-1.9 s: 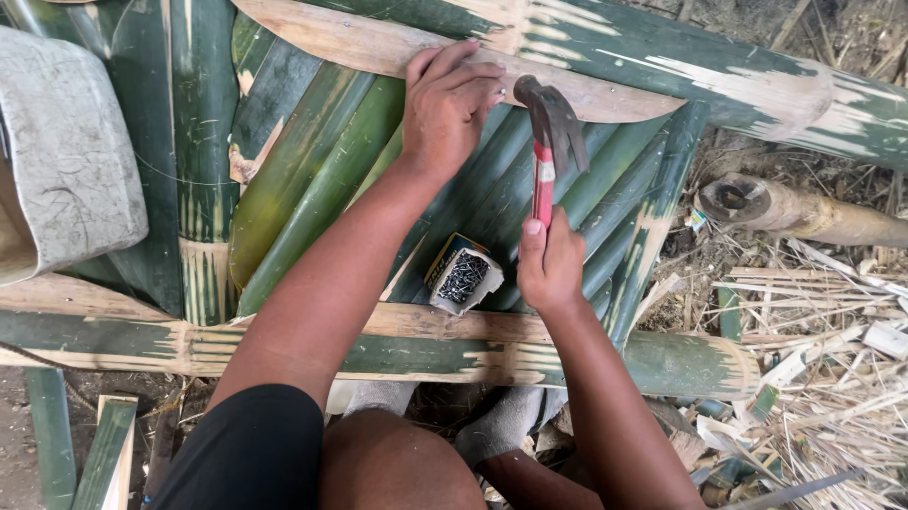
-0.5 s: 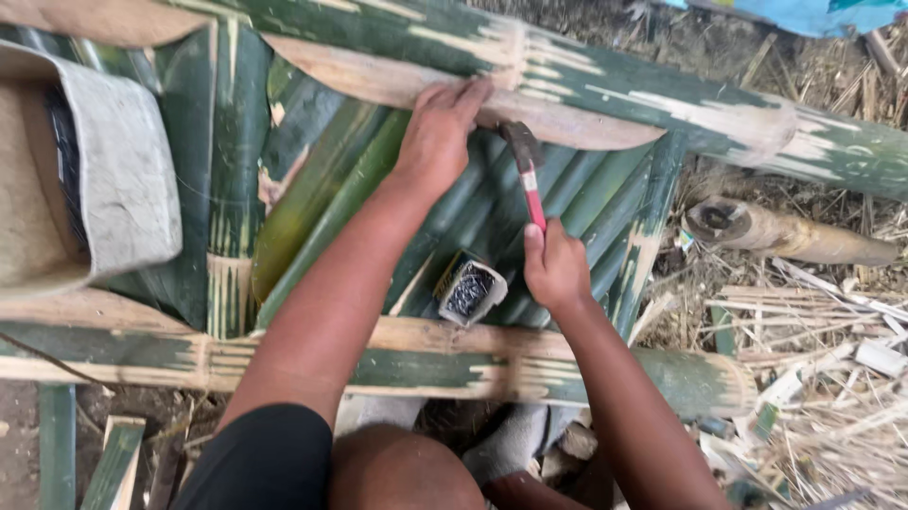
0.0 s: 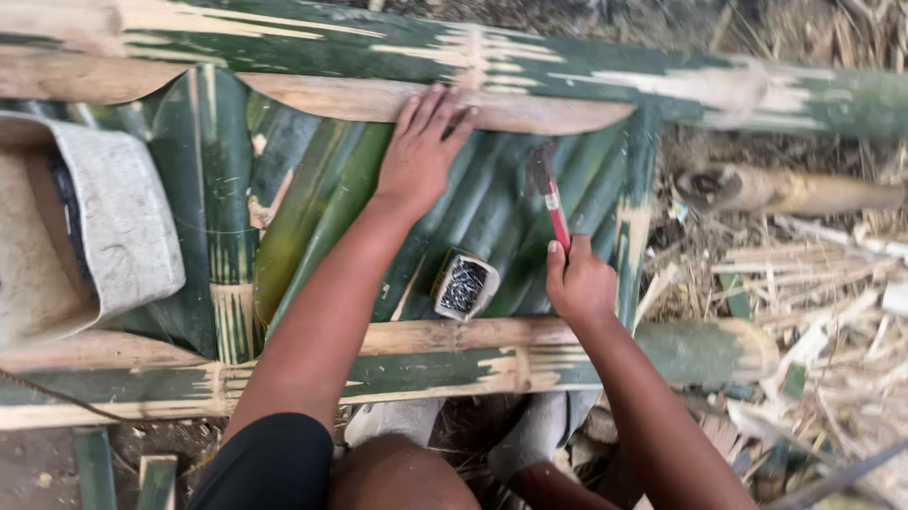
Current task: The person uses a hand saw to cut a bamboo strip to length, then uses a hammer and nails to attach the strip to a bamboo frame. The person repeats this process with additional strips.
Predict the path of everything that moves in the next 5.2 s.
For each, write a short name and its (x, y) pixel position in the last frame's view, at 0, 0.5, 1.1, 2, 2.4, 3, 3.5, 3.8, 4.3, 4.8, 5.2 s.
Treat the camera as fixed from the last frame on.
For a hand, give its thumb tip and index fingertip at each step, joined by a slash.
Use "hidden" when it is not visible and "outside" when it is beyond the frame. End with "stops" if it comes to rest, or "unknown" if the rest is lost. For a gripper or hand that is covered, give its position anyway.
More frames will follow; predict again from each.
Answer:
pale split bamboo strip: hidden (827, 428) (827, 428) (814, 381) (363, 278) (314, 189) (318, 191) (322, 191) (322, 207) (542, 332) (530, 418)
blue-handled machete: hidden outside outside outside hidden hidden hidden hidden hidden (695, 478) (693, 486)
left hand: (444, 145)/(464, 112) (670, 350)/(689, 320) outside outside (377, 433)/(354, 397) (306, 257)/(254, 225) (301, 260)/(257, 233) (303, 249)/(254, 217) (320, 249)/(303, 214) (655, 465)/(651, 437) (637, 491)/(617, 494)
right hand: (554, 248)/(568, 250) (796, 465)/(807, 451) (823, 455)/(799, 458) outside (585, 456)/(583, 406) (471, 414)/(476, 372) (479, 386)/(487, 349) (473, 386)/(481, 351) (613, 416)/(612, 369) outside outside

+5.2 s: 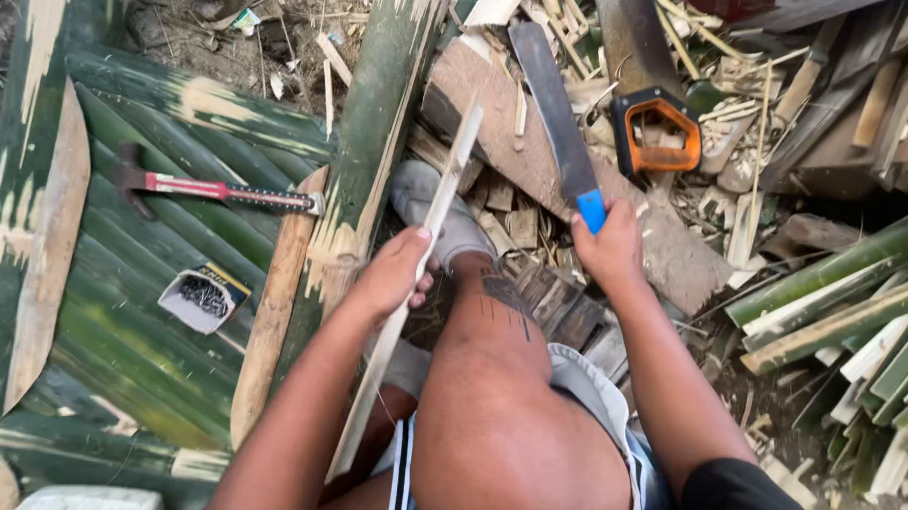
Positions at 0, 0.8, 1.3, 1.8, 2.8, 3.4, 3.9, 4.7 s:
pale split bamboo strip: (407, 290) (429, 289) (431, 318) (430, 312) (423, 293) (424, 274) (426, 276) (497, 316)
blue-handled machete: (559, 127) (514, 129) (495, 126) (495, 126) (494, 151) (498, 131) (499, 132) (522, 103)
left hand: (426, 240)/(437, 257) (464, 214)/(461, 241) (471, 225)/(450, 235) (471, 230)/(448, 238) (461, 241)/(438, 240) (455, 260)/(427, 238) (452, 265)/(422, 233) (497, 196)/(502, 221)
right hand: (575, 223)/(607, 209) (529, 226)/(546, 199) (503, 217)/(517, 217) (508, 216)/(516, 220) (515, 219)/(527, 211) (506, 217)/(524, 218) (505, 222)/(519, 228) (510, 236)/(523, 212)

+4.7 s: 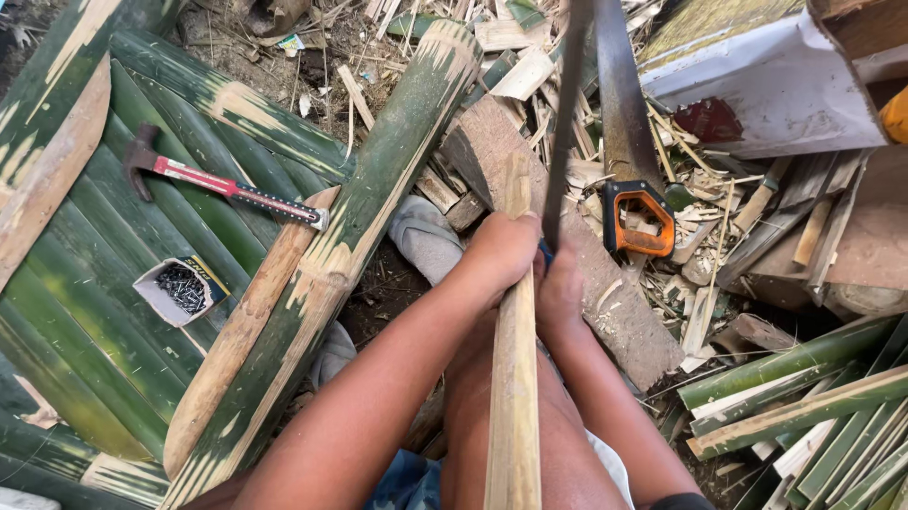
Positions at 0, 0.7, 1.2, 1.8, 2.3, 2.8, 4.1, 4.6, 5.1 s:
pale split bamboo strip: (515, 333) (510, 336) (497, 341) (495, 342) (475, 343) (467, 342) (445, 323) (451, 316) (448, 307)
blue-handled machete: (565, 127) (538, 139) (557, 165) (739, 168) (744, 259) (741, 265) (613, 129) (541, 175) (530, 164)
left hand: (533, 215)/(531, 239) (537, 238)/(535, 261) (539, 245)/(532, 265) (535, 246)/(524, 264) (529, 257)/(513, 270) (517, 266)/(493, 262) (485, 297)/(459, 247) (483, 301)/(460, 248) (478, 301)/(456, 247)
right hand: (536, 255)/(550, 234) (542, 253)/(534, 248) (546, 257)/(553, 257) (561, 274)/(556, 267) (574, 276)/(578, 260) (562, 264)/(573, 249) (540, 248)/(548, 245) (535, 242)/(551, 236) (529, 242)/(542, 244)

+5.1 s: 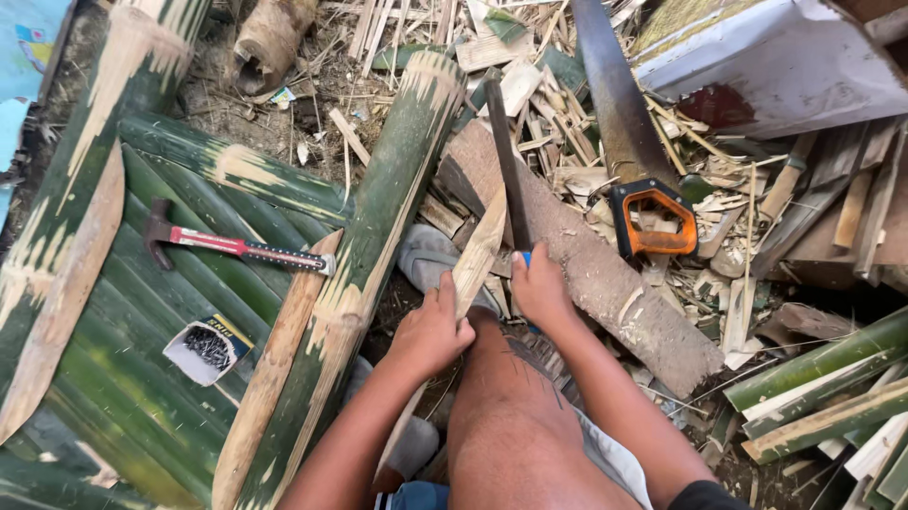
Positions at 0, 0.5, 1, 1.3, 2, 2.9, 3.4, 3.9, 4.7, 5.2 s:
pale split bamboo strip: (437, 326) (394, 307) (411, 316) (382, 353) outside outside (133, 503) (143, 497) (122, 489) (171, 405)
blue-handled machete: (508, 173) (468, 195) (563, 153) (530, 125) (256, 332) (212, 432) (236, 449) (234, 474) (306, 267) (472, 202)
left hand: (466, 317)/(441, 264) (452, 280)/(423, 268) (462, 299)/(440, 285) (446, 336)/(423, 311) outside (123, 495)/outside (107, 481)/(79, 501) (117, 474)/(88, 491) (147, 495)/(146, 471) (215, 400)/(190, 359)
right hand: (516, 251)/(530, 251) (532, 265)/(547, 264) (577, 242)/(590, 236) (564, 222)/(579, 214) (342, 338)/(368, 310) (259, 437)/(280, 415) (263, 429)/(262, 414) (245, 442)/(244, 435) (368, 287)/(377, 268) (515, 278)/(526, 267)

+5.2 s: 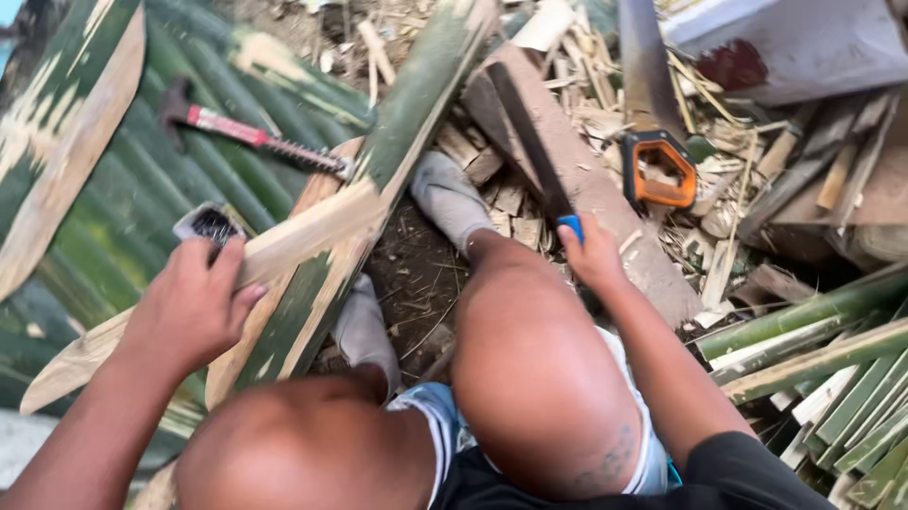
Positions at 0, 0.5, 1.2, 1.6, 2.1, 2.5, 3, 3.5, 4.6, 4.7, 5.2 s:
pale split bamboo strip: (213, 288) (477, 180) (473, 189) (534, 178) (502, 191) (499, 200) (501, 195) (464, 217) (419, 110) (412, 114) (409, 113)
blue-handled machete: (535, 149) (586, 114) (530, 112) (608, 90) (538, 102) (534, 119) (543, 102) (538, 116) (649, 109) (525, 137) (526, 130)
left hand: (261, 292)/(239, 243) (506, 181)/(484, 146) (463, 223)/(441, 187) (496, 228)/(488, 208) (494, 226)/(483, 227) (485, 237)/(480, 236) (487, 236)/(482, 236) (482, 223)/(453, 218) (474, 141)/(472, 130) (477, 144)/(476, 136) (471, 139)/(470, 138)
right hand: (567, 231)/(577, 224) (581, 213)/(592, 196) (555, 203)/(568, 187) (559, 195)/(575, 184) (535, 200)/(551, 196) (535, 201)/(552, 197) (541, 201)/(558, 198) (547, 205)/(551, 207) (585, 219)/(594, 211) (554, 217)/(564, 216) (548, 214)/(561, 212)

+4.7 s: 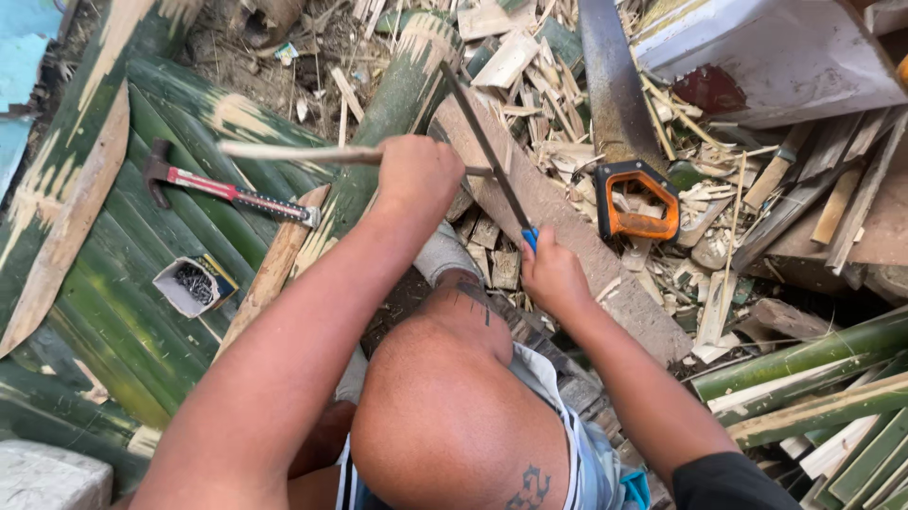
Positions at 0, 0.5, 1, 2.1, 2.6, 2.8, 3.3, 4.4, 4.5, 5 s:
pale split bamboo strip: (355, 156) (352, 155) (360, 163) (365, 194) (366, 221) (362, 200) (356, 192) (395, 124) (403, 116) (403, 107)
blue-handled machete: (490, 156) (490, 149) (527, 183) (501, 174) (499, 174) (504, 171) (495, 187) (494, 168) (499, 145) (535, 133)
left hand: (427, 177)/(428, 167) (420, 172)/(423, 169) (416, 171)/(417, 166) (398, 192)/(400, 185) (359, 230)/(358, 219) (349, 207)/(355, 203) (363, 199)/(364, 195) (433, 159)/(427, 142) (452, 159)/(439, 135) (452, 161)/(446, 134)
right hand: (527, 239)/(540, 234) (521, 236)/(537, 230) (533, 241)/(547, 231) (532, 262)/(549, 258) (531, 266)/(546, 255) (532, 267)/(547, 251) (530, 271)/(546, 262) (532, 241)/(536, 221) (538, 240)/(541, 221) (547, 230)/(555, 231)

